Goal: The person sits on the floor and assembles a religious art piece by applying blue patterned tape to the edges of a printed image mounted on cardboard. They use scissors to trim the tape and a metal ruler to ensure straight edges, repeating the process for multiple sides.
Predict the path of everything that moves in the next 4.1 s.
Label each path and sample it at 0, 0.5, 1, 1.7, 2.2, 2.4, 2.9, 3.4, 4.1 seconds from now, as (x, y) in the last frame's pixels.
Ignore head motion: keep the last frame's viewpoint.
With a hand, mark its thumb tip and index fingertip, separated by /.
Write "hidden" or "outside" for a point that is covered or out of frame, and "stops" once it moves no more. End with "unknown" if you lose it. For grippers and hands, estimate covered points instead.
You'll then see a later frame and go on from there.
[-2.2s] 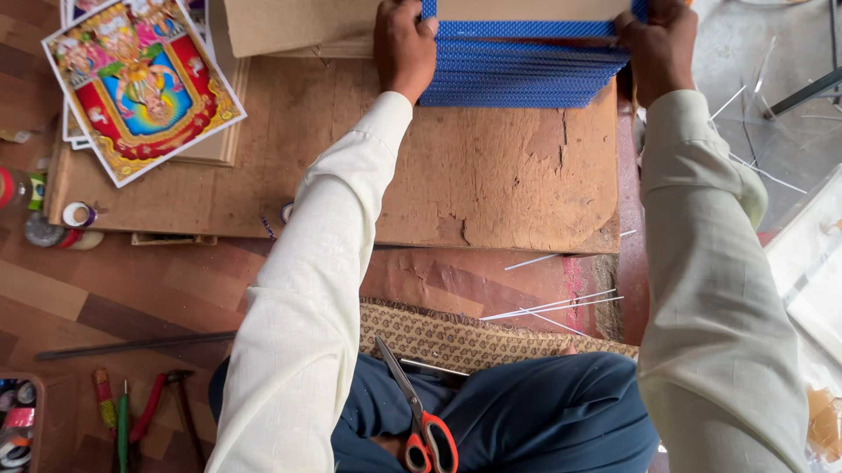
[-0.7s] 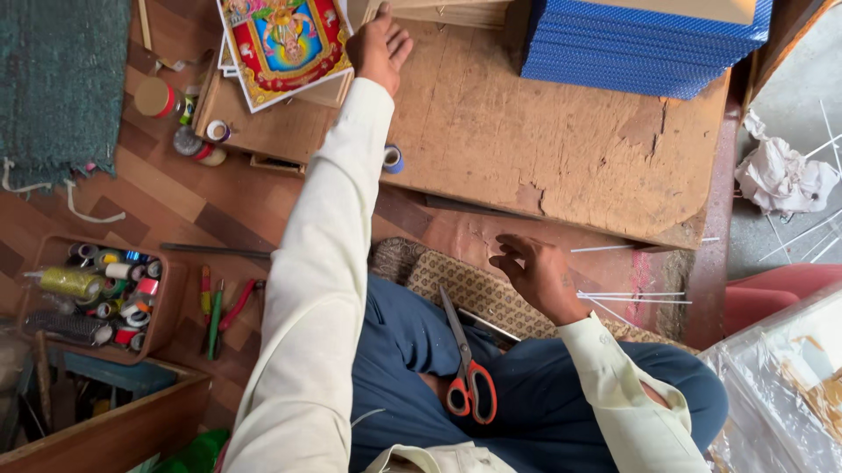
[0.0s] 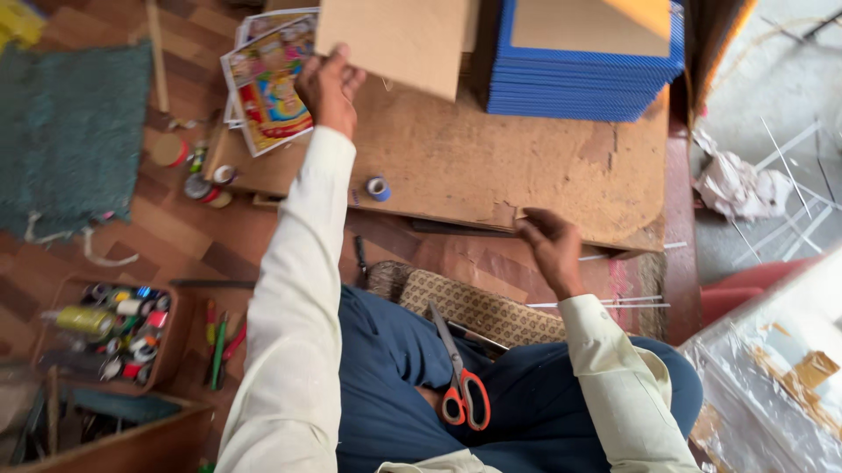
plain brown board: (392, 34) (478, 223) (511, 212) (489, 220) (516, 272) stops
colorful deity print: (279, 85) (279, 85) (279, 85) (279, 85) (279, 85) (287, 107) (340, 115) (513, 252) (483, 235)
orange-handled scissors: (459, 373) (459, 373) (459, 373) (459, 373) (459, 373) (459, 373) (459, 373) (459, 373) (459, 391)
left hand: (342, 34)/(336, 44) (415, 141)/(416, 139) (424, 170)/(394, 137) (445, 261)/(439, 255) (273, 141)/(276, 144) (265, 117)/(270, 122) (333, 161)/(334, 157) (441, 268)/(436, 268) (478, 293)/(479, 287)
right hand: (520, 222)/(525, 209) (573, 254)/(558, 232) (601, 249)/(591, 226) (509, 267)/(502, 270) (478, 298)/(478, 302) (479, 294)/(478, 299) (481, 293)/(480, 298) (532, 319)/(526, 310) (455, 418)/(468, 393)

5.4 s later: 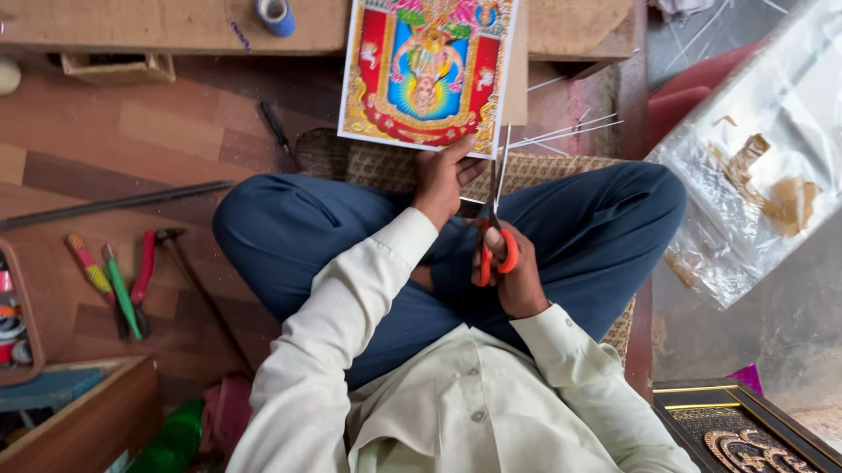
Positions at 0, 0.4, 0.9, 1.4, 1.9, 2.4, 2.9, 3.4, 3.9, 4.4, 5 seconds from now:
colorful deity print: (429, 59) (435, 69) (434, 73) (435, 73) (450, 79) (453, 80) (459, 83) (462, 83) (465, 85) (474, 85) (473, 91)
orange-handled scissors: (495, 218) (494, 216) (492, 217) (490, 220) (502, 205) (505, 202) (513, 185) (513, 185) (525, 164) (542, 140) (553, 127)
left hand: (468, 140)/(466, 134) (475, 146)/(471, 136) (475, 149)/(472, 140) (475, 151)/(471, 142) (484, 160)/(480, 150) (487, 161)/(482, 148) (489, 169)/(486, 155) (491, 168)/(487, 155) (493, 168)/(489, 154) (499, 172)/(492, 148) (497, 180)/(489, 152)
right hand: (491, 229)/(472, 226) (482, 225)/(472, 220) (478, 229)/(472, 221) (470, 236)/(470, 222) (487, 212)/(480, 213) (485, 216)/(482, 209) (503, 185)/(496, 201) (502, 187)/(493, 198) (516, 162)/(504, 181) (536, 139)/(520, 153) (545, 130)/(531, 142)

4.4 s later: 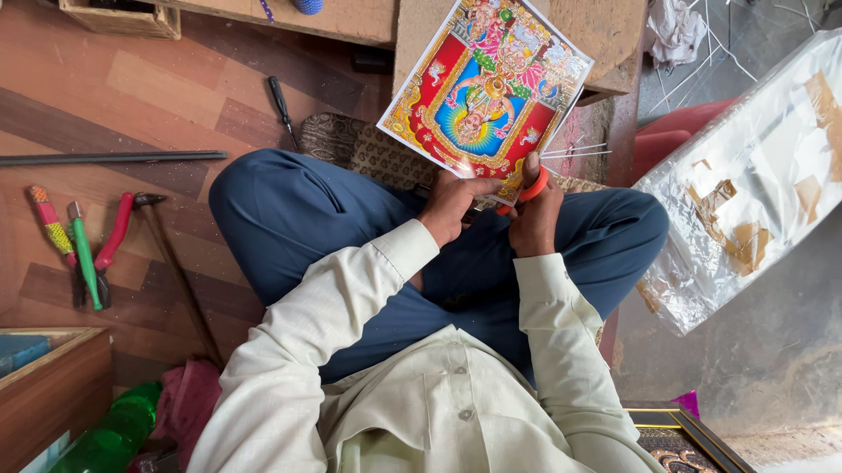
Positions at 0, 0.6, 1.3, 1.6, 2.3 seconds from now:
colorful deity print: (485, 96) (484, 102) (479, 108) (478, 109) (452, 56)
orange-handled scissors: (541, 158) (552, 147) (554, 145) (551, 147) (573, 152)
left hand: (497, 182)/(492, 159) (494, 190)/(489, 163) (484, 200)/(478, 176) (477, 199)/(471, 180) outside
right hand: (537, 156)/(518, 167) (545, 149)/(530, 159) (549, 144)/(531, 151) (544, 144)/(529, 156) (539, 153)/(558, 144)

